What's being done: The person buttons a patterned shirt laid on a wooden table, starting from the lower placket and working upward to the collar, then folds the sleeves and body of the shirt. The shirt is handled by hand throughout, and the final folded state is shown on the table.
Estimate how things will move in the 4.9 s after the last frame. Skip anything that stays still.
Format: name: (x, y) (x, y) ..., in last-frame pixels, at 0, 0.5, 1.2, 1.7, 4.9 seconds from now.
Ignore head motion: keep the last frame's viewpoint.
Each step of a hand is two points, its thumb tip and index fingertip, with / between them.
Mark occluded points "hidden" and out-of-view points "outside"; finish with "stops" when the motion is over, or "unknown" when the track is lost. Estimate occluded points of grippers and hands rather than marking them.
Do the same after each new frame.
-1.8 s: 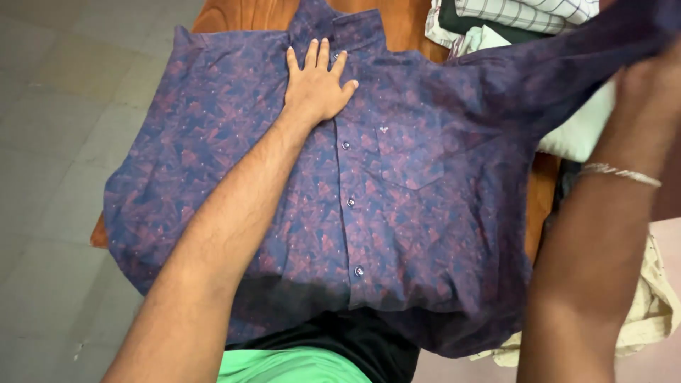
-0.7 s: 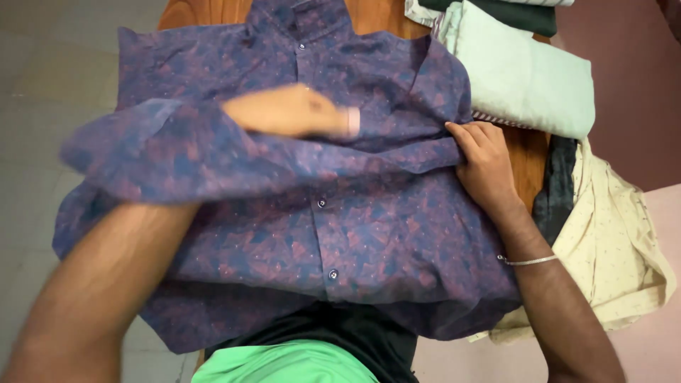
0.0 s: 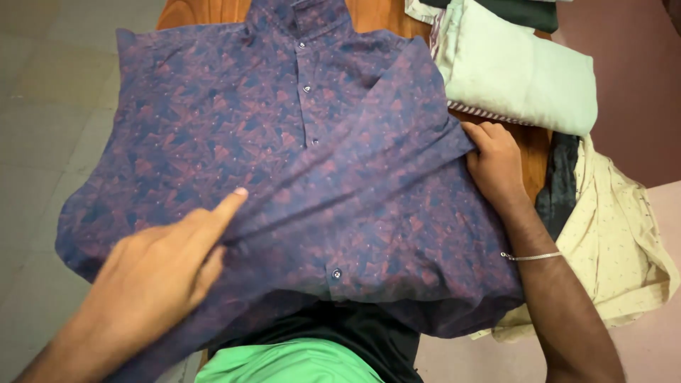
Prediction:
purple and blue patterned shirt: (322, 183) (323, 188) (324, 171) (323, 132) (372, 112)
left hand: (221, 259)/(237, 193) (216, 273)/(226, 191) (278, 198)/(280, 154) (282, 128)/(279, 95) unknown
right hand: (473, 148)/(464, 124) (472, 152)/(469, 134) (376, 195)/(401, 147) (377, 119)/(386, 83) (460, 136)/(452, 116)

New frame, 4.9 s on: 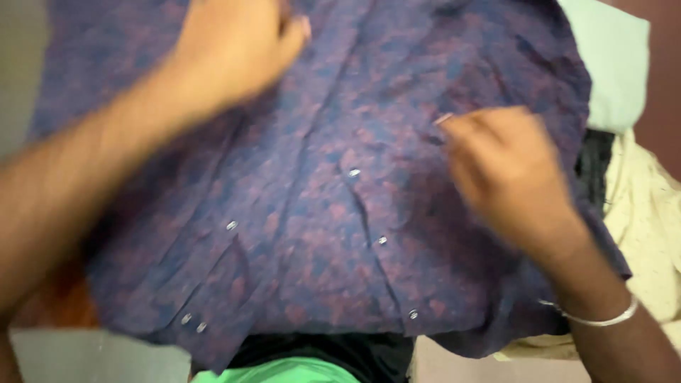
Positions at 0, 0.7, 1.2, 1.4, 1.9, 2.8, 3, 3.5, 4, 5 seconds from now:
purple and blue patterned shirt: (340, 117) (305, 151) (267, 170) (262, 172) (261, 171) (254, 171) stops
right hand: (461, 153)/(450, 127) (312, 245)/(294, 224) (138, 346)/(131, 316) (144, 334)/(136, 311) (161, 315)/(159, 293) (153, 331)/(144, 327) (158, 326)/(153, 319) (148, 335)/(142, 329) (148, 330)/(148, 323) (151, 323)/(153, 313)

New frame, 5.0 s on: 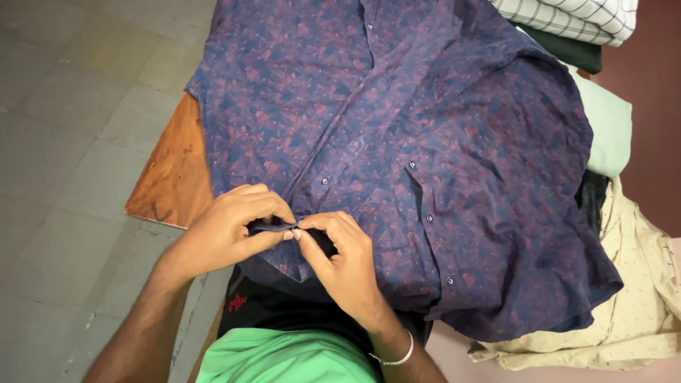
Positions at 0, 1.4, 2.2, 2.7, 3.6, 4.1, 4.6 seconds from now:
left hand: (289, 239)/(287, 224) (286, 233)/(288, 219) (285, 233)/(286, 222) (279, 234)/(281, 221) (280, 234)/(281, 221) (277, 241)/(273, 225) (280, 231)/(271, 220)
right hand: (298, 235)/(304, 227) (303, 234)/(304, 205) (300, 238)/(299, 213) (299, 240)/(298, 213) (300, 237)/(298, 217) (296, 249)/(292, 228) (295, 251)/(291, 224)

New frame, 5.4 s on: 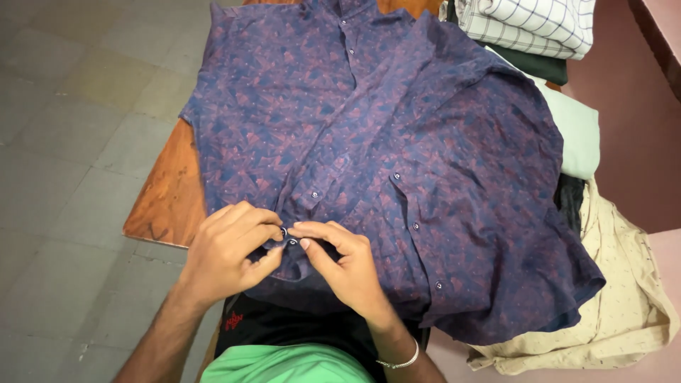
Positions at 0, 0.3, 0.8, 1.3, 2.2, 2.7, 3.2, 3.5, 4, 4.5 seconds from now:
left hand: (279, 247)/(275, 234) (270, 245)/(275, 226) (278, 242)/(275, 237) (271, 247)/(266, 245) (158, 125)/(188, 139) (34, 46)/(59, 39) (262, 46)/(306, 17) (357, 199)/(404, 212) (250, 121)/(268, 87) (245, 122)/(266, 92)
right hand: (304, 242)/(297, 227) (316, 241)/(314, 224) (282, 271)/(280, 247) (282, 267)/(285, 249) (301, 267)/(303, 234) (306, 263)/(306, 233) (304, 265)/(303, 236) (298, 265)/(298, 235) (380, 176)/(386, 155) (443, 85)/(453, 80)

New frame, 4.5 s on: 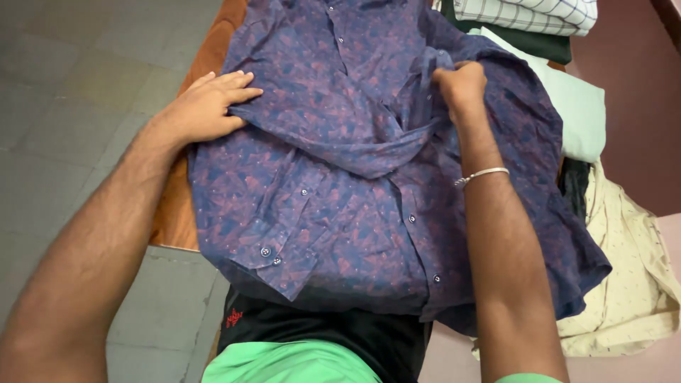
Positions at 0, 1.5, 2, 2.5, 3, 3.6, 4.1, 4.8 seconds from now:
purple and blue patterned shirt: (373, 144) (376, 139) (374, 138) (378, 133) (380, 140) (384, 139) stops
left hand: (239, 122)/(258, 90) (252, 18)/(251, 19) unknown
right hand: (440, 72)/(450, 66) (580, 243)/(612, 213) (576, 252)/(587, 222) (520, 256)/(548, 229) (551, 262)/(569, 229) (571, 260)/(577, 248) (509, 297)/(510, 280) (515, 266)/(522, 264)

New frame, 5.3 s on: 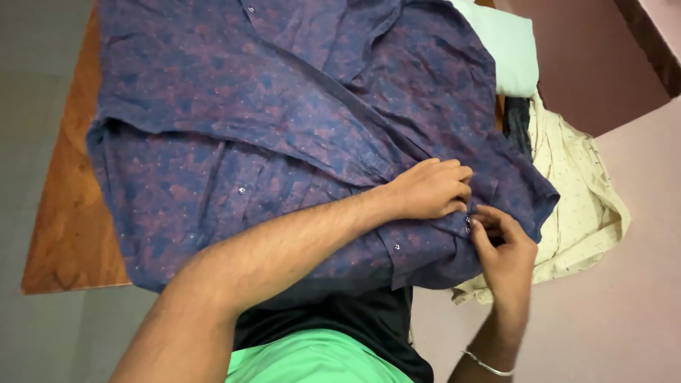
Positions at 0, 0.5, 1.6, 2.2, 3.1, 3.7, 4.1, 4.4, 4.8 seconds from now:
left hand: (461, 212)/(460, 203) (465, 190)/(467, 185) (460, 183)/(450, 173) (458, 183)/(457, 173) (455, 189)/(453, 179) (457, 185)/(455, 177) stops
right hand: (473, 223)/(480, 208) (483, 213)/(487, 204) (465, 199)/(470, 185) (465, 198)/(471, 186) (464, 200)/(473, 189) (464, 197)/(479, 188) (461, 196)/(476, 186) (460, 195)/(471, 188) (457, 199)/(462, 185)

